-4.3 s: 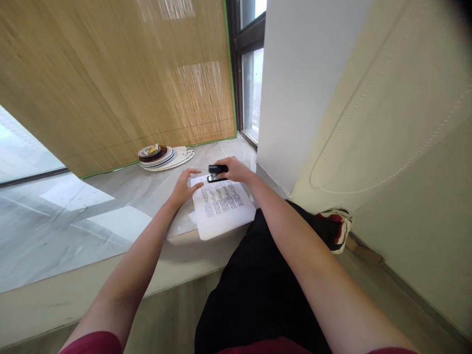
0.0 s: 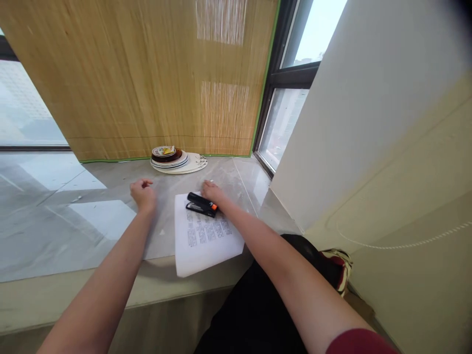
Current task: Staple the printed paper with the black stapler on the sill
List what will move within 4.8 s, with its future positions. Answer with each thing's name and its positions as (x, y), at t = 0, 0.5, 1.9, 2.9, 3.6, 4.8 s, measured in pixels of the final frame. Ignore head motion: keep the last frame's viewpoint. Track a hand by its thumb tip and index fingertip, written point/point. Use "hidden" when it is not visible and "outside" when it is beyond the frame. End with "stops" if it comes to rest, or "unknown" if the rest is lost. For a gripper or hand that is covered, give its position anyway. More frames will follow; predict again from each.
black stapler: (201, 205) (201, 205) (234, 200) (230, 200) (213, 193) (231, 201)
right hand: (203, 191)/(203, 186) (194, 195)/(192, 192) (232, 194)/(226, 190) (230, 190)/(227, 187) (214, 196)/(208, 197) (212, 201)/(202, 199)

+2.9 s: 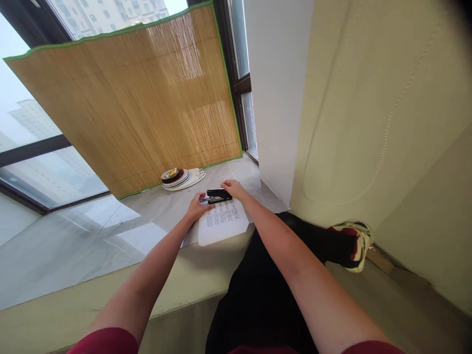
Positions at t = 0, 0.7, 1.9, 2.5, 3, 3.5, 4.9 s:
black stapler: (218, 197) (203, 195) (221, 198) (221, 198) (221, 198) (221, 198) (217, 199)
left hand: (215, 206)/(206, 195) (187, 195)/(197, 192) (202, 200)/(201, 210) (186, 193)/(189, 196) (194, 198)/(195, 198) (195, 202)/(192, 204) (206, 200)/(207, 198)
right hand: (222, 190)/(220, 188) (205, 197)/(202, 199) (205, 201)/(197, 202) (240, 179)/(236, 178) (244, 177)/(242, 175) (229, 181)/(226, 180) (219, 204)/(217, 198)

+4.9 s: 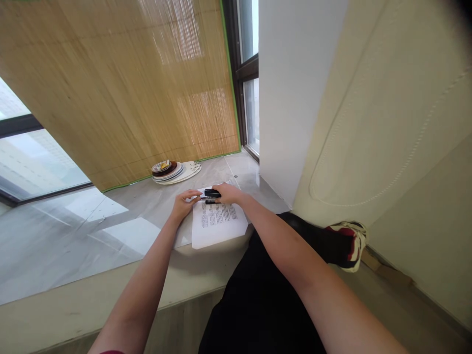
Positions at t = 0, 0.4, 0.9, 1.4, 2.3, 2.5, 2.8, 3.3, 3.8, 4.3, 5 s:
black stapler: (213, 196) (214, 195) (213, 195) (218, 192) (243, 181) (240, 180) (234, 181) (227, 183) (226, 183) (225, 185) (219, 176)
left hand: (201, 197)/(203, 194) (203, 199)/(203, 196) (203, 199)/(204, 197) (202, 198)/(201, 195) (211, 197)/(211, 193) (223, 200)/(226, 192) (229, 207)/(231, 196) (229, 208)/(229, 196) unknown
right hand: (216, 201)/(213, 195) (216, 201)/(213, 195) (213, 199)/(214, 194) (219, 196)/(216, 192) (245, 184)/(243, 179) (242, 185)/(238, 179) (236, 187)/(230, 182) (230, 185)/(222, 182) (229, 185)/(221, 183) (229, 187)/(224, 188) (225, 181)/(221, 172)

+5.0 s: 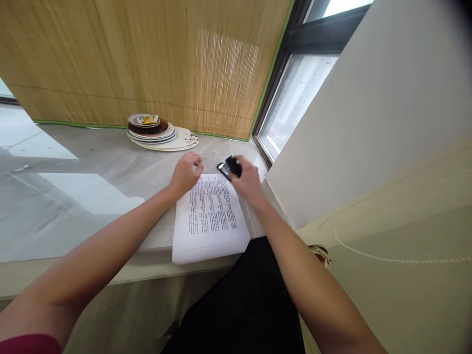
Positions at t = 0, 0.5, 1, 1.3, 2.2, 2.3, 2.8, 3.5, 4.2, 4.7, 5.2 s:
black stapler: (230, 168) (180, 193) (180, 193) (180, 193) (209, 191) stops
left hand: (204, 166)/(205, 170) (187, 157)/(187, 161) (138, 135)/(135, 151) (122, 134)/(123, 152) (199, 176)/(199, 180) (191, 179)/(195, 181) (190, 197)/(189, 186) (190, 198)/(189, 188) (190, 197)/(189, 188) (192, 200)/(189, 188) (191, 199)/(187, 183)
right hand: (230, 174)/(228, 161) (222, 175)/(222, 172) (188, 171)/(193, 163) (185, 171)/(187, 163) (209, 197)/(209, 192) (209, 195)/(208, 186) (216, 195)/(213, 187) (221, 193)/(217, 180) (217, 200)/(220, 189) (225, 197)/(213, 187) (226, 197)/(216, 189)

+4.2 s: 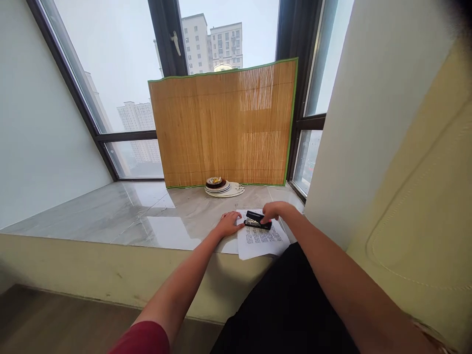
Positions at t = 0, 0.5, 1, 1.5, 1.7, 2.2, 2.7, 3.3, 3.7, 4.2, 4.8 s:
black stapler: (257, 220) (258, 222) (257, 222) (257, 221) (256, 220) (243, 215) (240, 214) (251, 210) (255, 225) stops
left hand: (243, 226)/(242, 220) (244, 228)/(242, 220) (244, 228)/(241, 217) (242, 226)/(240, 219) (240, 225)/(241, 221) (228, 208)/(235, 209) (229, 211)/(235, 212) (233, 211)/(234, 211) (237, 211)/(239, 211) (235, 212)/(239, 210) (232, 208)/(239, 206)
right hand: (263, 227)/(264, 220) (269, 226)/(259, 220) (269, 226)/(261, 221) (256, 222)/(251, 216) (259, 227)/(254, 219) (248, 219)/(244, 216) (244, 214)/(240, 215) (254, 215)/(252, 211) (245, 225)/(246, 215) (239, 215)/(237, 215) (275, 208)/(277, 207)

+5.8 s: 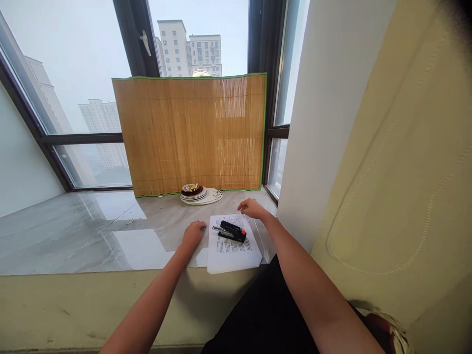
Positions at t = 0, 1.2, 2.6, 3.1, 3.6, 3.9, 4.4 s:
black stapler: (232, 231) (229, 230) (227, 230) (230, 228) (222, 234) (240, 217) (255, 218)
left hand: (202, 229)/(208, 229) (210, 225)/(213, 224) (219, 230)/(219, 229) (215, 229)/(216, 229) (219, 235)/(216, 227) (220, 232)/(222, 225) (218, 236)/(223, 230)
right hand: (244, 213)/(238, 212) (233, 240)/(229, 228) (229, 237)/(228, 228) (232, 233)/(230, 225) (225, 239)/(221, 232) (242, 223)/(238, 214) (259, 222)/(254, 215)

